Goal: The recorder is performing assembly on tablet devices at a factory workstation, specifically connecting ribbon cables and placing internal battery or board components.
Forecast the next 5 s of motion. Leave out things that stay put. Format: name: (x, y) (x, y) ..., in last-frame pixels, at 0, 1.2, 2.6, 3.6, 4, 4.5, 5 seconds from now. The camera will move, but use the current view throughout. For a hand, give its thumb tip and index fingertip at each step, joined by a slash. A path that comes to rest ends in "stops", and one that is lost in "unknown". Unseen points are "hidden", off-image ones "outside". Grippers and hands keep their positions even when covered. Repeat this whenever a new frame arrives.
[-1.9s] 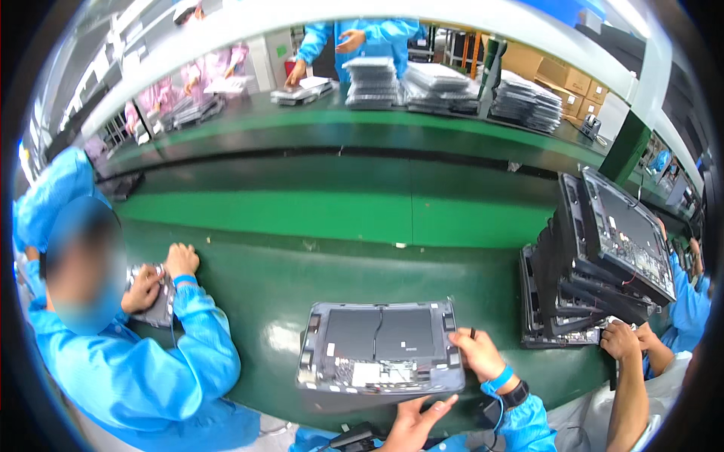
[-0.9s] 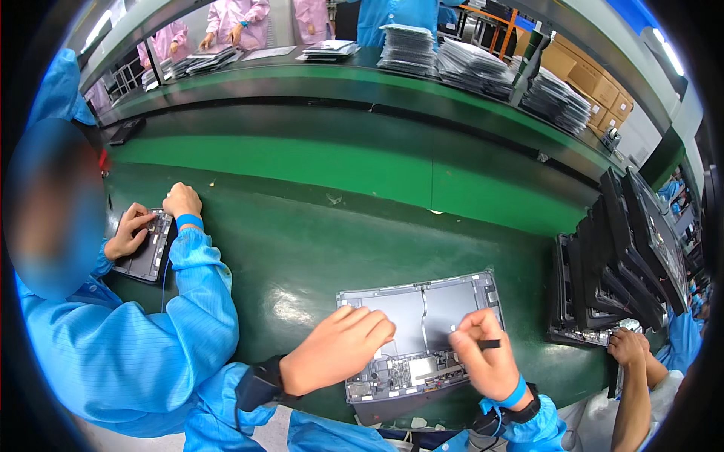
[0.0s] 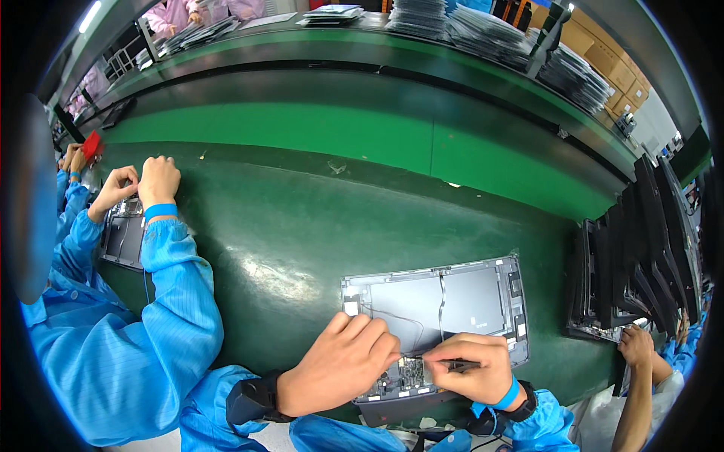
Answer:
thin black pry tool: (462, 364) hidden (440, 350) (442, 348) (428, 337) (407, 303) (400, 287)
left hand: (389, 363)/(386, 353) (389, 361)/(387, 353) (351, 376)/(361, 366) (349, 368)/(362, 359) (346, 329)/(355, 308) (354, 323)/(360, 304) (350, 315)/(361, 303)
right hand: (431, 365)/(426, 353) (417, 375)/(413, 362) (420, 358)/(424, 349) (420, 356)/(422, 348) (411, 343)/(405, 330) (387, 308)/(385, 300) (380, 297)/(377, 287)

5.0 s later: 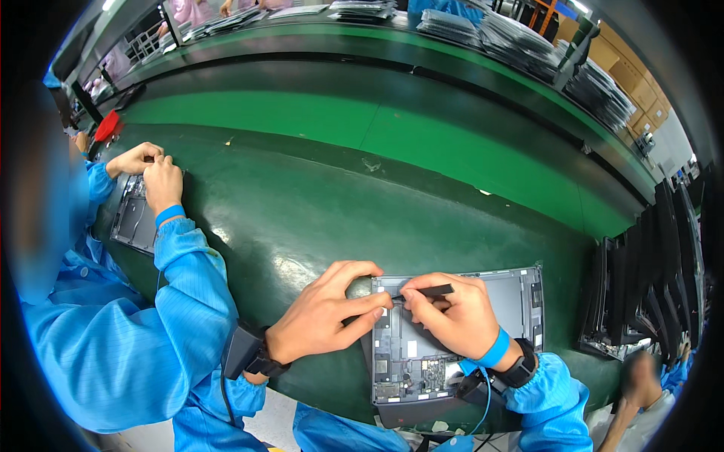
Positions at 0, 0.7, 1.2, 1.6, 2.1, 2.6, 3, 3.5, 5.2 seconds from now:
thin black pry tool: (430, 292) (423, 302) (422, 305) (428, 308) (430, 305) (422, 310) (438, 302) (429, 302) (431, 346)
left hand: (377, 316)/(389, 305) (367, 323)/(382, 311) (363, 315)/(381, 309) (360, 316)/(380, 308) (371, 316)/(390, 306) (371, 309)/(384, 302) (374, 312)/(384, 306) (374, 314)/(384, 307) (379, 322)/(398, 304)
right hand: (410, 300)/(407, 290) (405, 309)/(404, 298) (406, 310)/(409, 304) (411, 312)/(413, 305) (411, 311)/(415, 303) (408, 314)/(409, 307) (419, 311)/(420, 303) (411, 312)/(407, 303) (411, 337)/(421, 338)

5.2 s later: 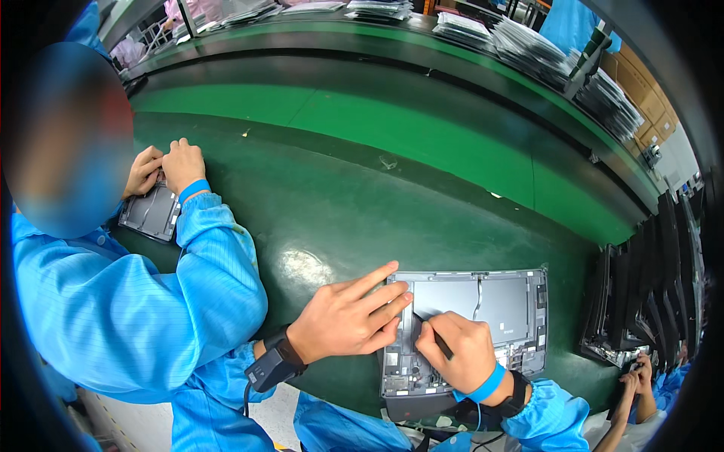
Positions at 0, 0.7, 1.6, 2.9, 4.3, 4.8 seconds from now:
thin black pry tool: (438, 340) (466, 369) (451, 367) (455, 367) (473, 361) (552, 339)
left hand: (388, 316)/(408, 298) (390, 319)/(410, 299) (395, 352)/(414, 337) (393, 367)/(415, 351) (390, 358)/(400, 353) (382, 379)/(363, 317)
right hand: (419, 332)/(429, 333) (434, 354)/(442, 359) (429, 360)/(438, 362) (434, 362)/(446, 362) (452, 360)/(461, 362) (545, 318)/(534, 295)

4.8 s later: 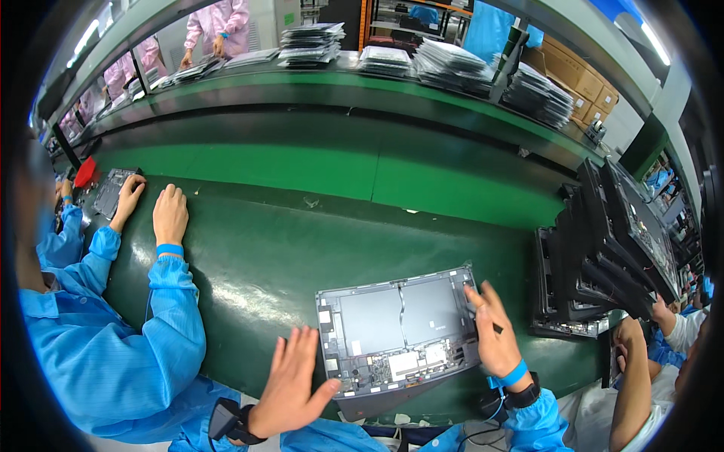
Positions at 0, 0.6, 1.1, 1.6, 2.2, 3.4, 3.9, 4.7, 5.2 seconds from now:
open gray tablet chassis on black foam pad: (399, 332) (401, 258) (391, 154) (426, 88) (426, 88) hidden hidden hidden hidden
thin black pry tool: (496, 328) (494, 319) (477, 314) (468, 311) (456, 311) (433, 309) stops
left hand: (336, 385)/(310, 333) (313, 254)/(302, 226) (315, 153)/(317, 140) (441, 297)/(451, 276) (429, 290)/(435, 271) (407, 290)/(417, 273) stops
right hand: (481, 310)/(468, 291) (487, 294)/(468, 274) (464, 296)/(443, 300) (454, 298)/(442, 313) (438, 306)/(433, 316) (423, 302)/(425, 311) stops

